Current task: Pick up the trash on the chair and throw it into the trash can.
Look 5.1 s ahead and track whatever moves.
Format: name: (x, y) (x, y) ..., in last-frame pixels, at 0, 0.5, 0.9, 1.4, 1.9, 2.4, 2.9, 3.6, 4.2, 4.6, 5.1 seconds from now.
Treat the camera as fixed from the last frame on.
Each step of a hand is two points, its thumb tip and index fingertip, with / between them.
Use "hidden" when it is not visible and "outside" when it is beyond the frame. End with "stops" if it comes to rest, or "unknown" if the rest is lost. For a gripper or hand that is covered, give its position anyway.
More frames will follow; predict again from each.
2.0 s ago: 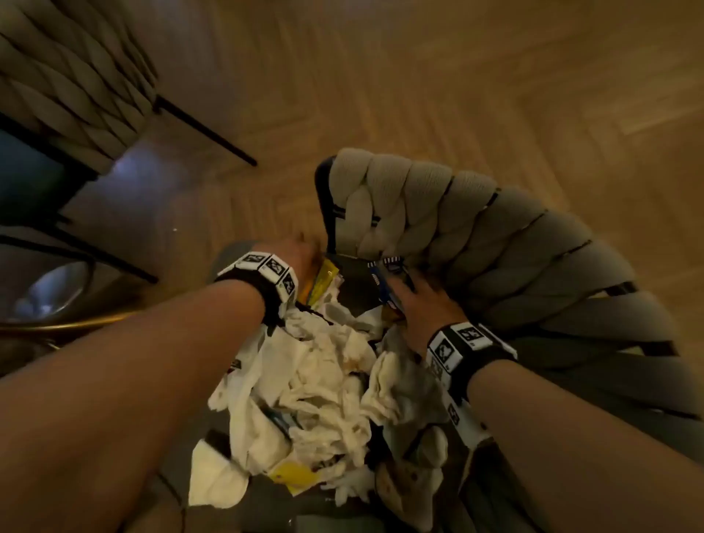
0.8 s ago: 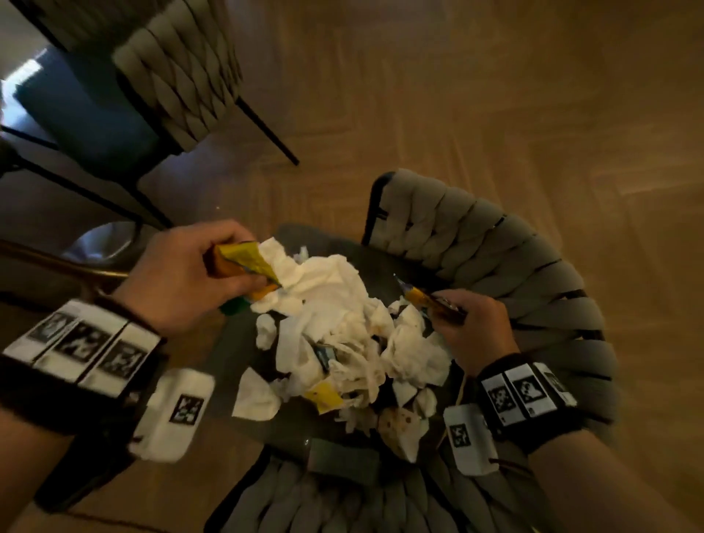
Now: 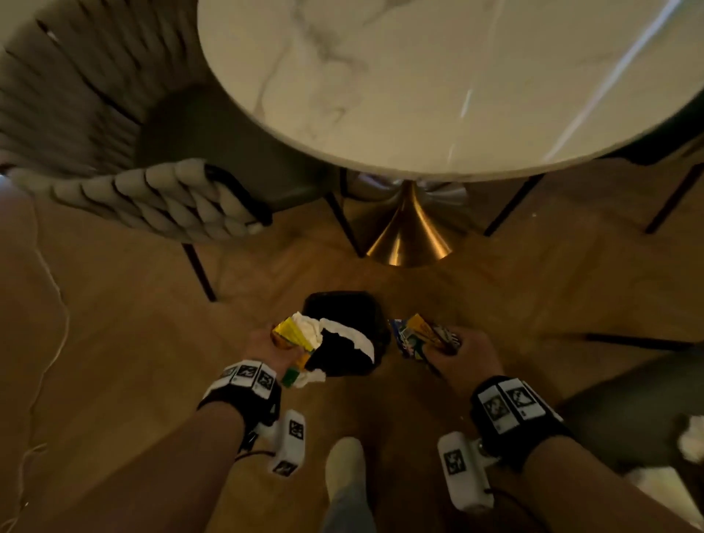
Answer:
yellow snack wrapper with tissue: (297, 334) (339, 321) (343, 312) hidden hidden hidden hidden hidden hidden hidden hidden
dark blue and orange wrappers: (422, 336) (361, 334) hidden hidden hidden hidden hidden hidden hidden hidden hidden
squashed white paper cup with twisted tissue: (669, 510) (669, 510) (669, 510) (669, 510) (669, 510) (642, 504) outside outside outside outside outside
left hand: (306, 351)/(288, 331) (338, 333)/(312, 311) (328, 360)/(330, 355) outside outside outside/(662, 479) outside outside outside outside outside
right hand: (422, 349)/(427, 339) (342, 349)/(369, 331) (384, 352)/(383, 351) outside outside outside outside outside outside outside outside

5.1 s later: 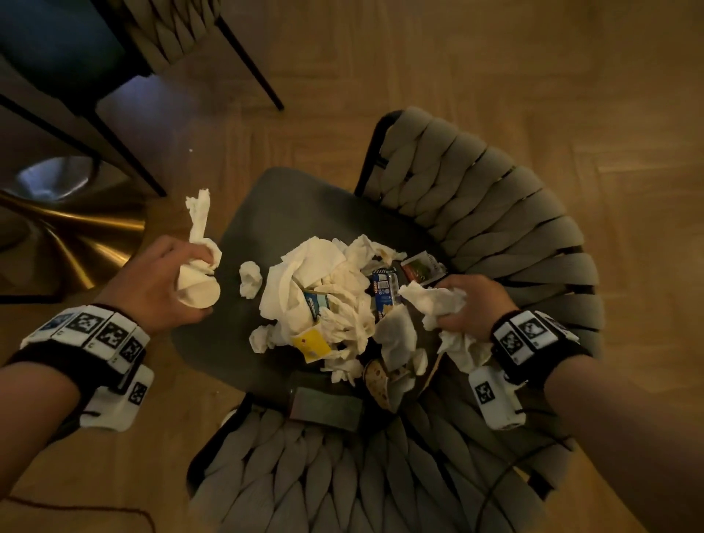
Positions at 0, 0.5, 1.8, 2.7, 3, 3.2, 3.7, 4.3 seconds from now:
squashed white paper cup with twisted tissue: (198, 281) outside hidden hidden hidden hidden hidden hidden
crumpled white tissue: (442, 310) (208, 295) (51, 396) (51, 396) (51, 396) (51, 396) hidden hidden
brown patterned paper cup with scraps: (387, 384) (387, 384) (387, 384) (387, 384) (378, 376) (376, 367) (396, 338) (378, 312)
large wad of stained white tissues: (319, 284) (319, 284) (319, 284) (319, 284) (319, 284) (319, 284) (319, 284) (349, 281)
left hand: (208, 317)/(215, 263) outside outside (194, 384)/(205, 369) (287, 374)/(295, 361) (307, 342)/(311, 335) (392, 265)/(399, 254) (350, 286)/(359, 254)
right hand: (432, 322)/(431, 292) (146, 330)/(136, 288) outside (431, 354)/(434, 357) (366, 395)/(395, 329) (367, 378)/(383, 335) (396, 354)/(408, 321) (375, 323)/(375, 283)

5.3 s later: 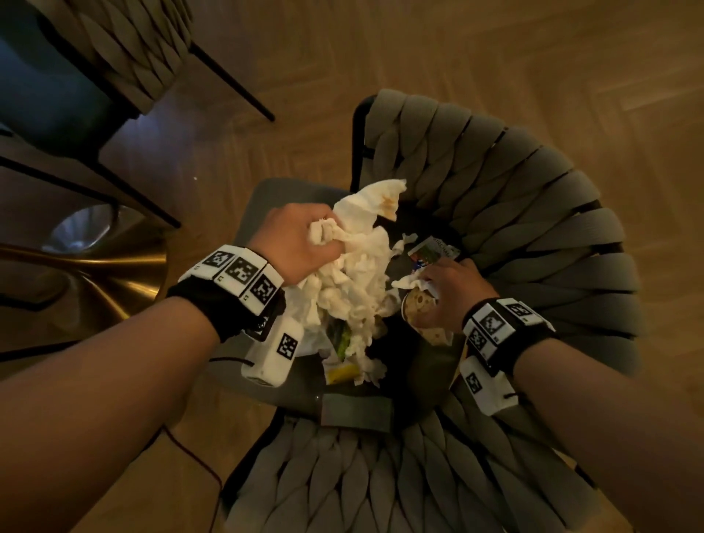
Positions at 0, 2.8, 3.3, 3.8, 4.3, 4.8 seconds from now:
brown patterned paper cup with scraps: (424, 309) (79, 444) (119, 425) (119, 425) (119, 425) hidden
large wad of stained white tissues: (347, 264) hidden hidden outside (50, 457) (92, 432)
right hand: (405, 325)/(413, 281) (12, 491)/(22, 453) (66, 459)/(77, 443) (128, 458)/(133, 451) (167, 471)/(166, 469) (103, 391)/(106, 386)

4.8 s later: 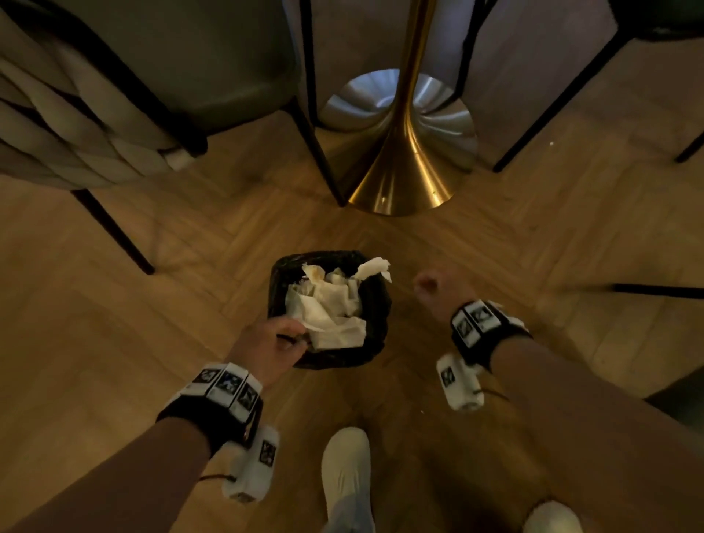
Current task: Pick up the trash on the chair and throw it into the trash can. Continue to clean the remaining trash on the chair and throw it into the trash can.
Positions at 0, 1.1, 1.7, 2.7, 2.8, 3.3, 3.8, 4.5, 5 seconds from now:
blue-green wrapper with tissue: hidden hidden outside outside outside outside outside outside (345, 377)
left hand: (304, 344)/(310, 334) (362, 425)/(382, 429) outside outside outside outside outside outside (395, 458)/(383, 358)
right hand: (415, 289)/(412, 284) (518, 390)/(501, 369) outside outside outside outside outside outside (564, 343)/(589, 309)

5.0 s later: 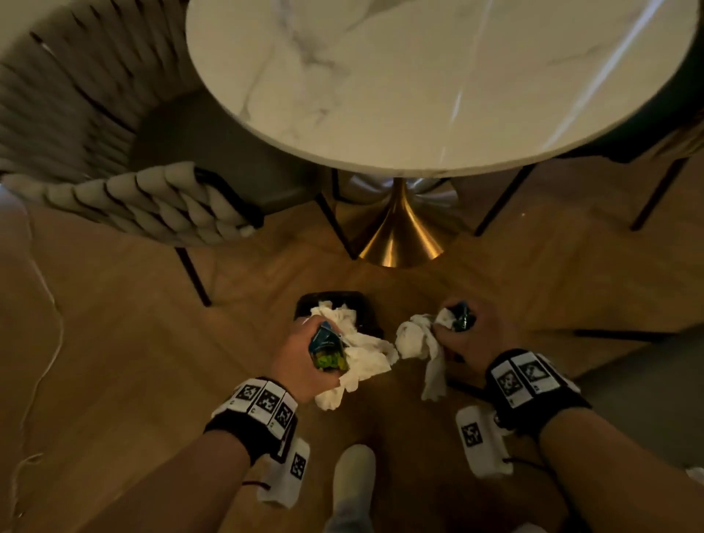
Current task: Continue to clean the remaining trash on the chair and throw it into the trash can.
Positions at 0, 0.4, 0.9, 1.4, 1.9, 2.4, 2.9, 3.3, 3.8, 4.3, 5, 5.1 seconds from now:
blue-green wrapper with tissue: (329, 348) (314, 323) (334, 341) (334, 341) (334, 341) (334, 341) hidden hidden hidden hidden hidden hidden
green-orange wrapper with tissue: (445, 327) (350, 308) hidden hidden hidden hidden hidden hidden hidden hidden hidden hidden
left hand: (345, 377)/(343, 332) (322, 341)/(313, 311) (307, 352)/(308, 341) (437, 381)/(451, 375) outside outside outside outside outside outside outside outside
right hand: (429, 329)/(434, 312) (347, 313)/(356, 302) (353, 336)/(359, 330) (578, 398)/(572, 401) outside outside outside outside outside outside outside outside

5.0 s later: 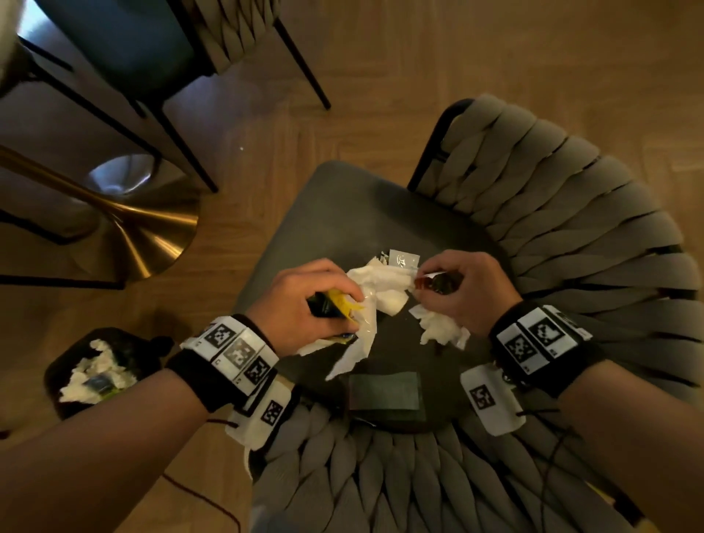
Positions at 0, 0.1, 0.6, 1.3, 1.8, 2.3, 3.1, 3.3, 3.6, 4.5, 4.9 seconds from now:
yellow and blue wrappers with tissue: (340, 306) (314, 291) outside (10, 391) (86, 372) stops
red-green sachet with tissue: (436, 288) (419, 273) (78, 301) (21, 362) (87, 360) hidden hidden hidden hidden hidden hidden
small crumpled white tissue: hidden hidden hidden hidden hidden (308, 329) (308, 329) (313, 328) (312, 331) (350, 327) (334, 324)
clear plastic bag with green panel: (384, 392) (384, 392) (384, 392) (384, 392) (384, 392) (384, 392) (384, 392) (384, 392) (377, 390) (421, 321) (409, 298)
left hand: (358, 330)/(362, 300) (333, 320)/(338, 285) outside outside (61, 398)/(45, 370) outside/(4, 450) (286, 322)/(291, 315) (313, 332)/(319, 328) (306, 331)/(311, 320) (339, 347)/(360, 334) (325, 341)/(345, 318)
right hand: (414, 292)/(412, 276) (394, 280)/(392, 263) (32, 332)/(28, 309) outside (67, 369)/(74, 352) (47, 378)/(60, 377) (473, 313)/(472, 318) (433, 383)/(426, 334) (407, 416)/(390, 349) (437, 307)/(423, 293) (417, 280)/(408, 277)

